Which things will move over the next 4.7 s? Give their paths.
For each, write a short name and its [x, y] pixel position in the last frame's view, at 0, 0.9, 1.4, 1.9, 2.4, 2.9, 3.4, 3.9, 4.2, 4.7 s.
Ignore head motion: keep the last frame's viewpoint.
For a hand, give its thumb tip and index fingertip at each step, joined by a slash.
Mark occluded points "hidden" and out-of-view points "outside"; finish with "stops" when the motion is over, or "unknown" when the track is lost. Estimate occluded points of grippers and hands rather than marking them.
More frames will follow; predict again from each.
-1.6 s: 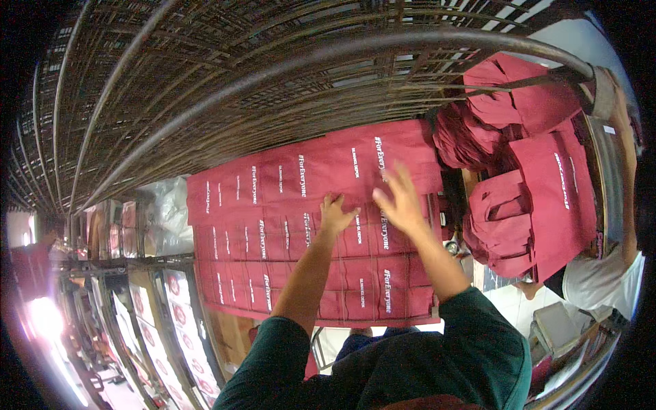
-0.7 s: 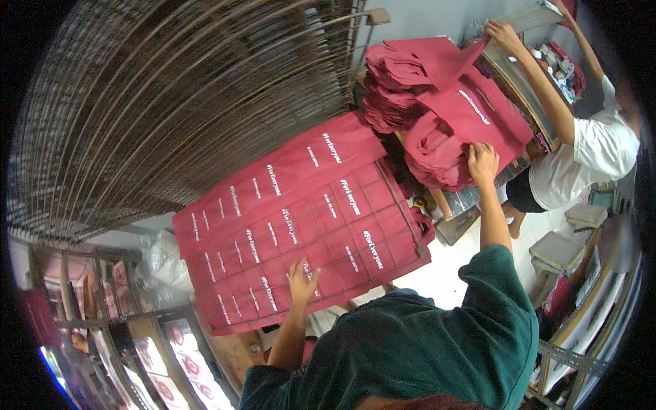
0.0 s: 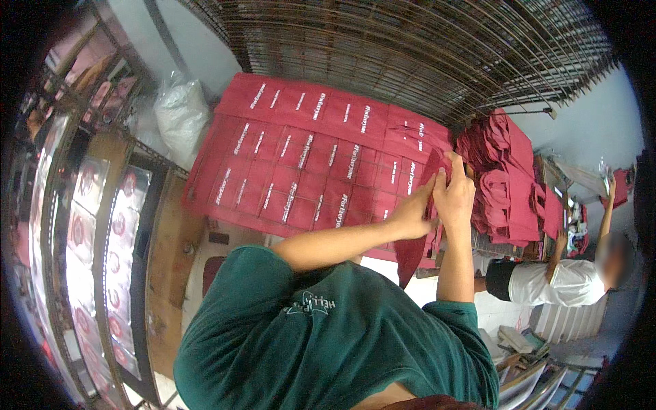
red tote bag with white lettering: [422, 215] [248, 144] [241, 140] stops
left hand: [440, 220]/[434, 178] [225, 137]/[214, 119] [233, 324]/[223, 324] [247, 347]/[243, 347] [238, 338]/[236, 339] [249, 299]/[245, 301] [193, 399]/[220, 332] outside outside/[541, 401] outside/[530, 397]
right hand: [442, 171]/[448, 153] [318, 171]/[321, 141] [264, 162]/[272, 143] [269, 164]/[279, 149] [270, 161]/[279, 147] [301, 207]/[297, 194] [372, 207]/[374, 191] [429, 288]/[437, 278] [434, 300]/[442, 290] [434, 289]/[442, 278]

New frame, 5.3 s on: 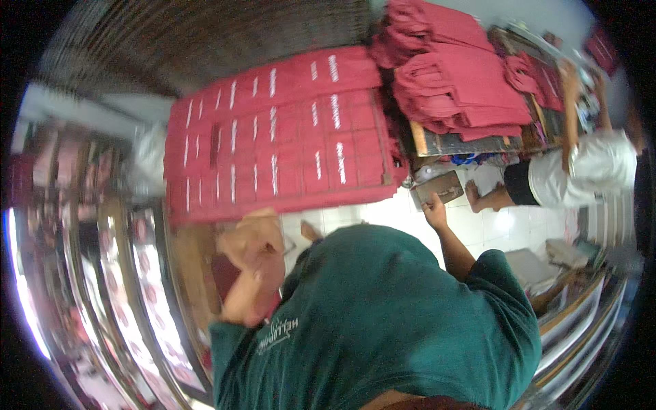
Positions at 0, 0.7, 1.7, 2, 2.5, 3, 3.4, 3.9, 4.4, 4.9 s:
red tote bag with white lettering: hidden [503, 71] [343, 81] [222, 162] [132, 181] [164, 168] [239, 159] [254, 170] [225, 137] [232, 139]
left hand: [267, 282]/[263, 252] [267, 275]/[268, 278] [294, 260]/[289, 262] [258, 233]/[282, 214] [155, 273]/[154, 220] [126, 238]/[126, 205] [180, 189]/[189, 181] [229, 196]/[224, 182] [207, 163]/[204, 153] [212, 168]/[209, 164]
right hand: [425, 203]/[431, 190] [520, 99]/[501, 99] outside [184, 81]/[172, 81] [139, 172]/[126, 159] [245, 153]/[237, 165] [298, 124]/[289, 132] [315, 151]/[312, 130] [300, 111]/[302, 107] [298, 120]/[302, 116]

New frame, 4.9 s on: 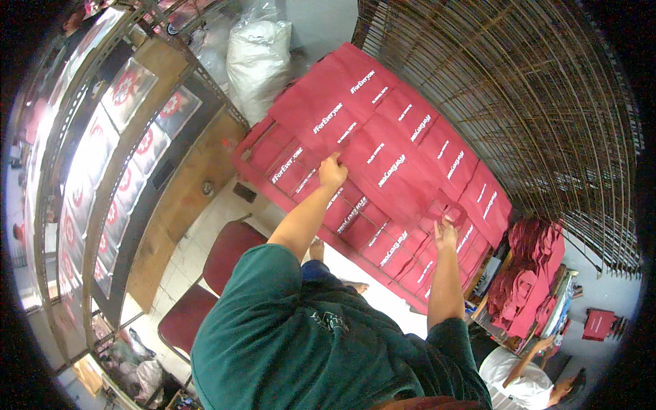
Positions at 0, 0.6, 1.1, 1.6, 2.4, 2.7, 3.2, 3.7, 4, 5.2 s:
red tote bag with white lettering: hidden hidden [534, 310] [534, 311] [521, 356] [510, 360] [461, 322] [455, 255] [447, 208] [429, 205]
left hand: [341, 165]/[339, 153] [336, 163]/[333, 152] [323, 179]/[309, 159] [326, 262]/[324, 246] [485, 298]/[486, 316] [488, 325]/[497, 305] [439, 299]/[449, 270] [419, 237]/[428, 204] [395, 200]/[397, 179] [381, 199]/[376, 182]
right hand: [444, 219]/[446, 215] [441, 220]/[446, 218] [463, 256]/[473, 262] [508, 323]/[517, 325] [537, 377]/[543, 369] [512, 376]/[518, 358] [473, 356]/[459, 334] [483, 282]/[486, 270] [481, 259]/[483, 255] [472, 258]/[479, 271]

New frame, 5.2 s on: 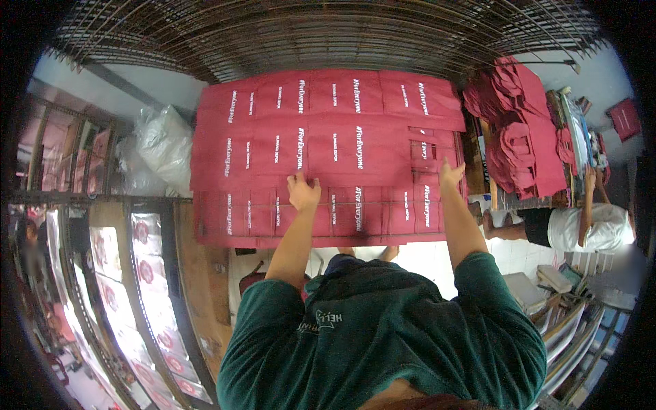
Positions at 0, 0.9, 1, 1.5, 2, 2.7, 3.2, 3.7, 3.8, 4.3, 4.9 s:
red tote bag with white lettering: hidden [592, 169] [592, 169] [556, 155] [569, 175] [550, 234] [475, 219] [431, 152] [429, 150] [439, 145] [426, 151]
left hand: [316, 180]/[301, 171] [350, 270]/[350, 264] [351, 275]/[350, 270] [355, 291]/[352, 285] [445, 238]/[437, 234] [508, 212]/[506, 194] [414, 213]/[404, 193] [383, 178]/[377, 163] stops
right hand: [445, 157]/[465, 161] [536, 190]/[544, 186] [549, 188]/[559, 190] [535, 172]/[542, 165] [591, 189]/[594, 183] [569, 233]/[569, 220] [483, 215]/[488, 211] [460, 163]/[461, 159] [462, 165]/[465, 167] [463, 155]/[477, 143] [456, 156]/[460, 158]

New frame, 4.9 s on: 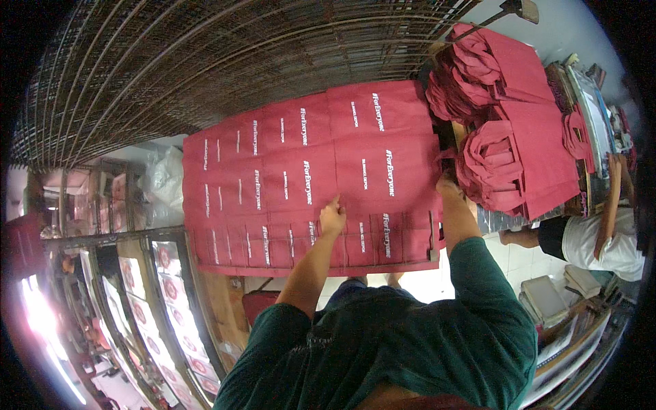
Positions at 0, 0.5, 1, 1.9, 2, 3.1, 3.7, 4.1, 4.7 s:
red tote bag with white lettering: hidden hidden [596, 136] [559, 153] [560, 153] [318, 225] [208, 277] [199, 262] [209, 255]
left hand: [342, 209]/[339, 195] [339, 208]/[336, 195] [340, 206]/[334, 193] [328, 268]/[315, 259] [329, 272]/[316, 263] [287, 286]/[260, 264] [193, 283]/[183, 275] [216, 271]/[205, 267] [220, 271]/[207, 267]
right hand: [441, 167]/[450, 166] [445, 163]/[443, 168] [441, 186]/[454, 186] [541, 185]/[546, 177] [543, 186]/[545, 178] [417, 266]/[400, 246] [257, 274]/[244, 251] [239, 275]/[229, 251] [417, 271]/[421, 261]

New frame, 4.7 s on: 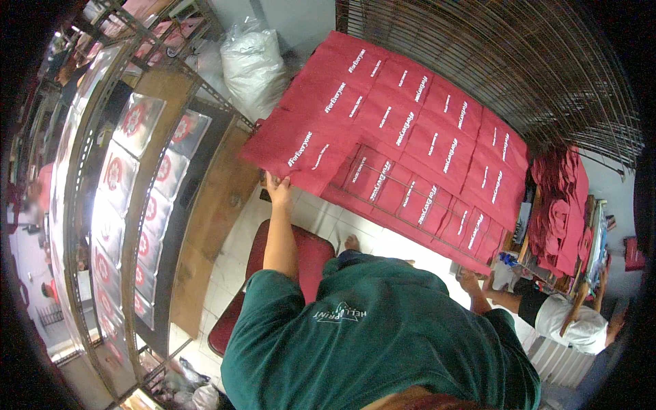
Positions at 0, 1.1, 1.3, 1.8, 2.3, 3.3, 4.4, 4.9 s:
red tote bag with white lettering: hidden hidden hidden hidden hidden [577, 247] [577, 275] [561, 273]
left hand: [288, 177]/[269, 163] [300, 178]/[280, 170] [300, 177]/[279, 170] [299, 177]/[279, 170] [287, 177]/[273, 177] [384, 246]/[376, 232] [505, 237]/[506, 265] [524, 227]/[526, 232]
right hand: [455, 276]/[459, 269] [451, 268]/[456, 260] [451, 269]/[456, 262] [451, 275]/[457, 267] [449, 293]/[453, 285] [569, 256]/[565, 262] [594, 286]/[596, 282] [570, 319]/[581, 290]

